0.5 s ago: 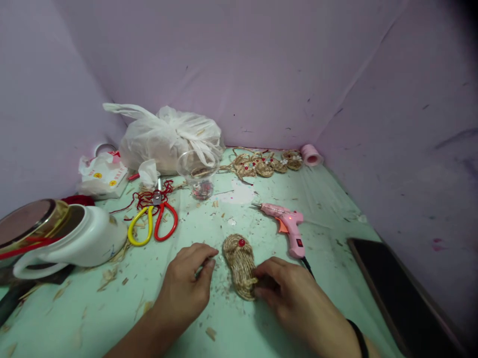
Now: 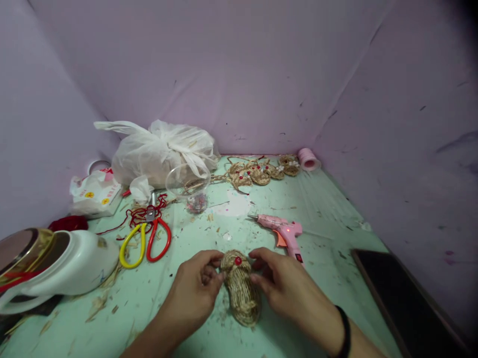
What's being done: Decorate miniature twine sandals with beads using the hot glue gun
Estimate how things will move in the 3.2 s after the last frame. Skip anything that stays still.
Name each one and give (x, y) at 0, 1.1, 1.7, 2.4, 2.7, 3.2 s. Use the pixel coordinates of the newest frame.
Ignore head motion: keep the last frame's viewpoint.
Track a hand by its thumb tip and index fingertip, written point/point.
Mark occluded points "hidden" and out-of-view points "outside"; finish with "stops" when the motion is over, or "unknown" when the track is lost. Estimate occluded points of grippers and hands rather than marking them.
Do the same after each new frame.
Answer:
twine sandal with red bead: (240, 287) (239, 278) (240, 271) stops
left hand: (224, 273)/(226, 259) (229, 263)/(230, 267) (208, 262)/(208, 259) (208, 297)/(201, 319) outside outside
right hand: (256, 276)/(248, 263) (245, 256)/(244, 260) (269, 266)/(266, 277) (313, 282)/(292, 287) outside outside

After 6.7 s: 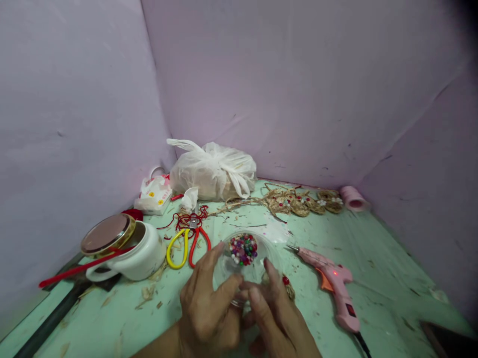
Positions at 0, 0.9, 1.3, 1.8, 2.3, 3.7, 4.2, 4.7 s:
clear plastic cup of colorful beads: (243, 261) (241, 279) (248, 285) (247, 282) (246, 282) (247, 283) (246, 279) (248, 278)
small handful of white beads: hidden hidden hidden hidden hidden hidden (234, 280) (249, 267)
left hand: (231, 290)/(243, 277) (219, 244)/(230, 247) (222, 245)/(232, 249) (222, 246)/(238, 252) (223, 246)/(235, 254) stops
right hand: (256, 284)/(262, 259) (260, 302)/(233, 286) (235, 287)/(214, 279) unknown

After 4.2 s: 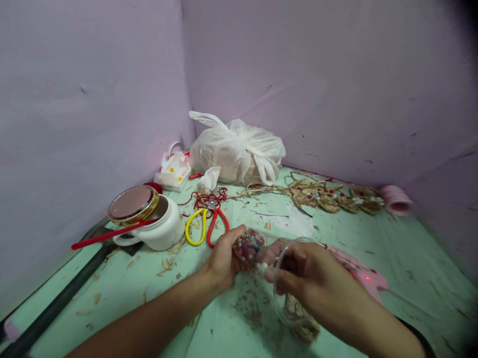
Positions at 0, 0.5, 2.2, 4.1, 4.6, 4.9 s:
clear plastic cup of colorful beads: (271, 268) (272, 267) (277, 270) (251, 262) (264, 269) (264, 270)
small handful of white beads: (262, 268) (287, 261) hidden hidden hidden hidden
left hand: (243, 227)/(257, 241) (244, 228)/(257, 240) (247, 229)/(254, 239) (241, 227)/(259, 239) (242, 230)/(262, 232) (244, 230)/(266, 235)
right hand: (263, 276)/(262, 275) (306, 275)/(295, 259) (249, 259)/(240, 257) unknown

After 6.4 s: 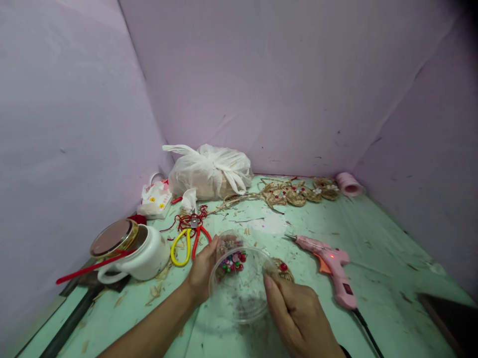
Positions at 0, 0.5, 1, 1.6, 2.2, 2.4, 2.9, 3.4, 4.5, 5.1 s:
twine sandal with red bead: (280, 272) (280, 272) (280, 272) (280, 272) (280, 272) (280, 272) (280, 272) (280, 272) (270, 270) (273, 269)
clear plastic cup of colorful beads: (238, 273) (240, 268) (240, 203) stops
scissors with red and yellow handles: (192, 235) (192, 235) (192, 235) (191, 232) (194, 230) (189, 236) (167, 262) (197, 249) (212, 276) (220, 279)
left hand: (222, 236)/(236, 239) (222, 239)/(237, 246) (230, 243)/(237, 246) (202, 234)/(199, 252) (194, 242)/(196, 232) unknown
right hand: (267, 286)/(274, 319) (260, 268)/(278, 301) (259, 191)/(276, 206) (288, 231)/(303, 259) (304, 270)/(310, 299) (308, 270)/(315, 300) (311, 273)/(319, 306) (312, 293)/(304, 307) (278, 285)/(277, 277) (309, 285)/(307, 268)

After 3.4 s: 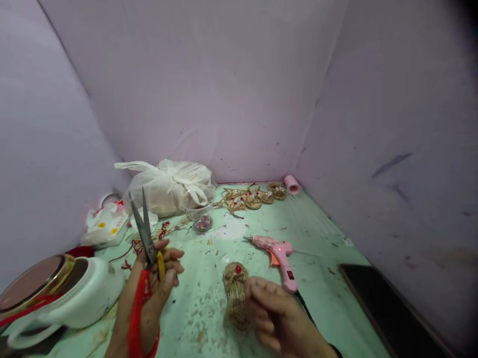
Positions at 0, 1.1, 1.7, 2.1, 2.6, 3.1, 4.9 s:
twine sandal with red bead: (237, 295) (228, 277) (230, 257) stops
scissors with red and yellow handles: (148, 272) (170, 298) (176, 299) (178, 300) (189, 306) (187, 316) hidden
small handful of white beads: hidden hidden (260, 279) (245, 325) hidden hidden (255, 275)
left hand: (176, 266)/(163, 244) (184, 279)/(178, 265) (194, 284)/(189, 278) (197, 288)/(191, 281) (206, 297)/(203, 288) (211, 305)/(203, 293) unknown
right hand: (248, 288)/(246, 303) (235, 290)/(234, 281) (251, 281)/(255, 266) (238, 285)/(230, 307) (236, 296)/(234, 304) (217, 324)/(219, 326) (256, 276)/(257, 282)

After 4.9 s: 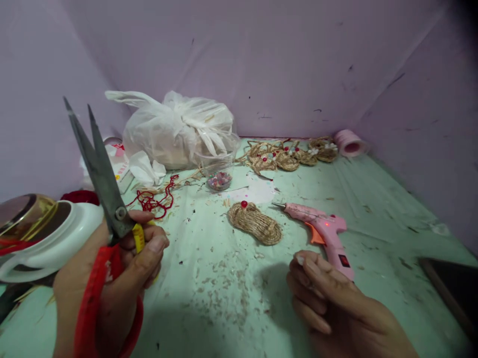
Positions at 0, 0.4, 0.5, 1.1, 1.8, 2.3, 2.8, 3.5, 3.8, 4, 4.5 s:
scissors with red and yellow handles: hidden (180, 265) (203, 277) (204, 320) (229, 291) (230, 293) (208, 272) (205, 267) stops
small handful of white beads: (300, 260) (269, 277) (269, 275) hidden hidden hidden hidden (281, 303) (272, 296) (270, 293) hidden
right hand: (305, 263)/(303, 269) (270, 281)/(263, 276) (272, 280)/(264, 275) (239, 325)/(232, 340) (269, 294)/(266, 289) (271, 309)/(267, 303) (270, 292)/(269, 293) (279, 281)/(266, 277) (281, 331)/(263, 267) (269, 317)/(263, 274) (262, 291)/(255, 286)

